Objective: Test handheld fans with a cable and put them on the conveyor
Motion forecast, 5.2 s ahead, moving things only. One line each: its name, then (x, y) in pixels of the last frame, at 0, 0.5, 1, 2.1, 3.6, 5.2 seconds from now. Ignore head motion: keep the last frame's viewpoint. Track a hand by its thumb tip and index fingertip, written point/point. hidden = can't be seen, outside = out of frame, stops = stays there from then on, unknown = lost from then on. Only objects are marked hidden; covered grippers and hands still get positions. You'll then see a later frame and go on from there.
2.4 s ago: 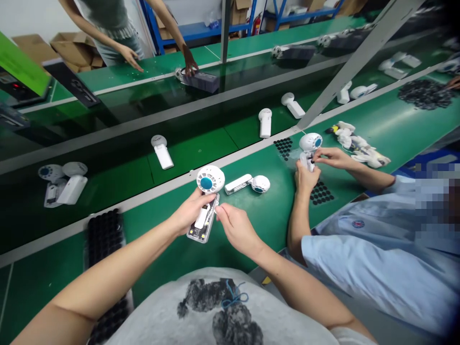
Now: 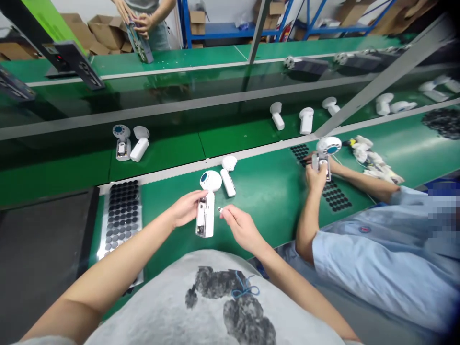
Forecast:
white charging cable: (221, 210) (215, 220) (255, 256) (248, 222) (214, 207) (256, 220)
white handheld fan: (207, 203) (205, 215) (184, 194) (258, 160) stops
white handheld fan: (140, 144) (140, 144) (140, 144) hidden (204, 199) (238, 164)
left hand: (212, 192)/(212, 200) (213, 199)/(209, 206) (194, 182)/(192, 190) unknown
right hand: (224, 210)/(222, 220) (217, 220)/(218, 233) (227, 212)/(229, 223) (231, 181)/(229, 190) (214, 207)/(216, 220) (243, 180)/(238, 189)

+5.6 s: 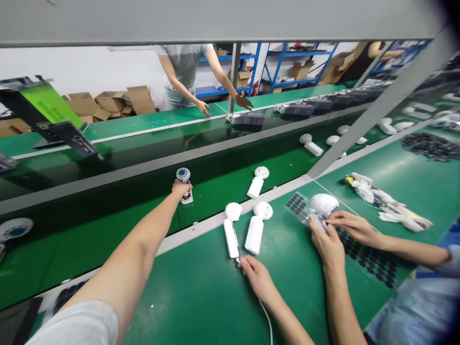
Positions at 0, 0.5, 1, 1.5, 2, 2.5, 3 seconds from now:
white charging cable: (267, 316) outside outside outside (231, 312) (216, 276) (208, 280)
white handheld fan: (144, 229) (186, 286) outside outside (178, 271) (213, 241) (213, 241)
white handheld fan: (10, 237) (10, 237) (10, 237) (10, 237) (10, 237) (10, 237) (97, 220)
right hand: (241, 258)/(239, 270) (217, 289)/(214, 303) (206, 341)/outside outside (231, 315)/(236, 328) (215, 277)/(219, 288) (206, 281)/(209, 296)

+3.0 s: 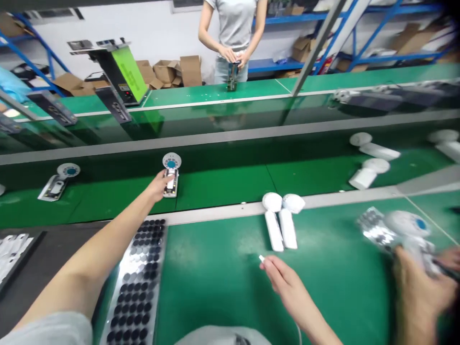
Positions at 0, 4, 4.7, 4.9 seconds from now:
white charging cable: (262, 259) hidden outside outside
white handheld fan: (171, 175) (283, 204) stops
white handheld fan: (57, 182) (137, 177) (197, 325) (202, 343)
left hand: (176, 175)/(177, 173) (139, 175)/(142, 175) (205, 305)/(213, 292) (214, 330)/(217, 301)

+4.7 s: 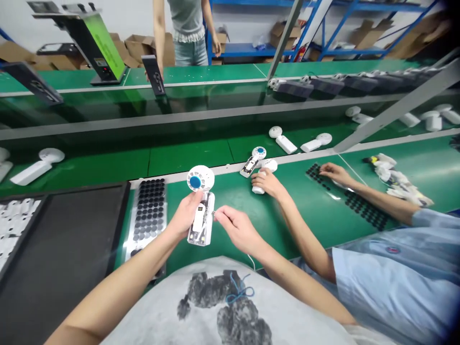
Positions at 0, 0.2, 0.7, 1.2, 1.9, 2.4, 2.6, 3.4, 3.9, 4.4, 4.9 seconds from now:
white charging cable: (252, 262) (258, 269) (224, 232) (226, 231) (222, 230) (218, 229) (218, 230) (241, 211) (243, 209) (241, 213) (254, 244)
white handheld fan: (201, 205) (204, 214) (211, 220) (214, 220) (213, 221) (208, 220) (209, 221) (215, 187) (234, 174) stops
white handheld fan: (37, 168) (37, 168) (37, 168) (37, 168) (37, 168) (37, 168) (37, 168) (37, 168) (37, 168) (130, 159) (201, 169)
left hand: (205, 190)/(208, 199) (211, 201)/(211, 204) (219, 206)/(219, 212) (221, 206)/(220, 212) (220, 204)/(217, 215) (215, 204)/(215, 211) (215, 206)/(214, 212) (221, 180)/(219, 178) (162, 146)/(151, 141) (134, 153)/(129, 153) (196, 159)/(185, 157)
right hand: (217, 212)/(215, 223) (219, 221)/(219, 232) (226, 230)/(226, 242) (228, 228)/(229, 241) (224, 228)/(226, 242) (219, 226)/(219, 238) (218, 227)/(218, 239) (243, 207)/(240, 219) (232, 185)/(231, 193) (228, 187)/(227, 197) (230, 200)/(227, 210)

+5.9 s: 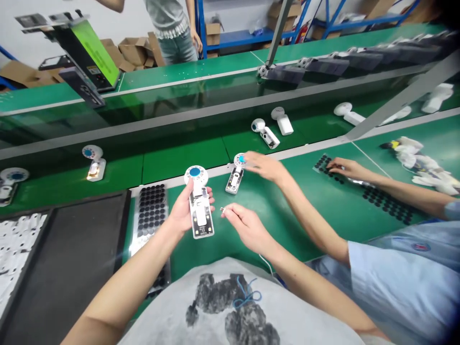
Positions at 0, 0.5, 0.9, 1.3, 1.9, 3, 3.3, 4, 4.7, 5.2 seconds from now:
white charging cable: (264, 261) (219, 223) (218, 229) (218, 230) (220, 234) (280, 261) (236, 203) (233, 193) (251, 203) (248, 198)
white handheld fan: (200, 201) (205, 211) (206, 218) (208, 218) (210, 224) (193, 199) (245, 187) (342, 164) stops
white handheld fan: (95, 164) (95, 164) (95, 164) (95, 164) (95, 164) (95, 164) (95, 164) (145, 144) (157, 141) (165, 137)
left hand: (195, 179)/(210, 190) (207, 191)/(219, 204) (210, 199)/(221, 211) (214, 203)/(223, 213) (223, 211)/(225, 221) (207, 186)/(209, 195) (248, 178)/(244, 183) (157, 165)/(149, 158) (167, 163)/(161, 155) (175, 145)/(172, 147)
right hand: (226, 210)/(222, 219) (220, 222)/(220, 233) (220, 229)/(223, 243) (220, 230)/(223, 243) (221, 236)/(226, 249) (254, 215)/(263, 231) (238, 203)/(235, 205) (236, 190)/(232, 191) (248, 204)/(247, 205) (251, 200)/(246, 202)

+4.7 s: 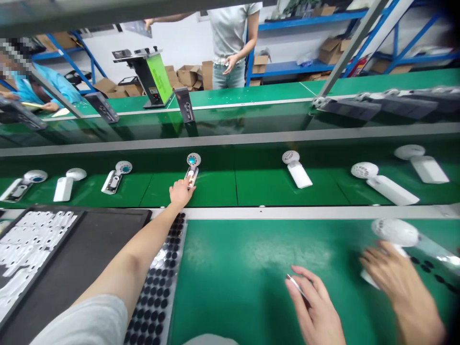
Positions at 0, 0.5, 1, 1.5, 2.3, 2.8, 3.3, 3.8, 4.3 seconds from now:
white charging cable: (293, 283) (292, 277) (268, 292) (265, 344) outside (290, 314) (281, 302) outside outside
white handheld fan: (191, 172) (200, 170) hidden hidden (223, 286) (301, 250) stops
white handheld fan: (116, 177) (116, 177) (116, 177) (116, 177) (116, 177) (116, 177) (169, 175) (256, 296) (257, 341)
left hand: (194, 186)/(189, 176) (206, 169)/(202, 170) (260, 244)/(252, 246) (284, 318)/(272, 297) (242, 228)/(240, 233) (233, 192)/(224, 184) (175, 174)/(177, 175) (254, 258)/(256, 255) (260, 292)/(257, 266)
right hand: (289, 284)/(285, 280) (298, 285)/(286, 281) (275, 298)/(267, 314) outside (294, 332)/outside (265, 252)/(263, 259) (294, 245)/(278, 248) (268, 294)/(259, 308) (263, 322)/outside

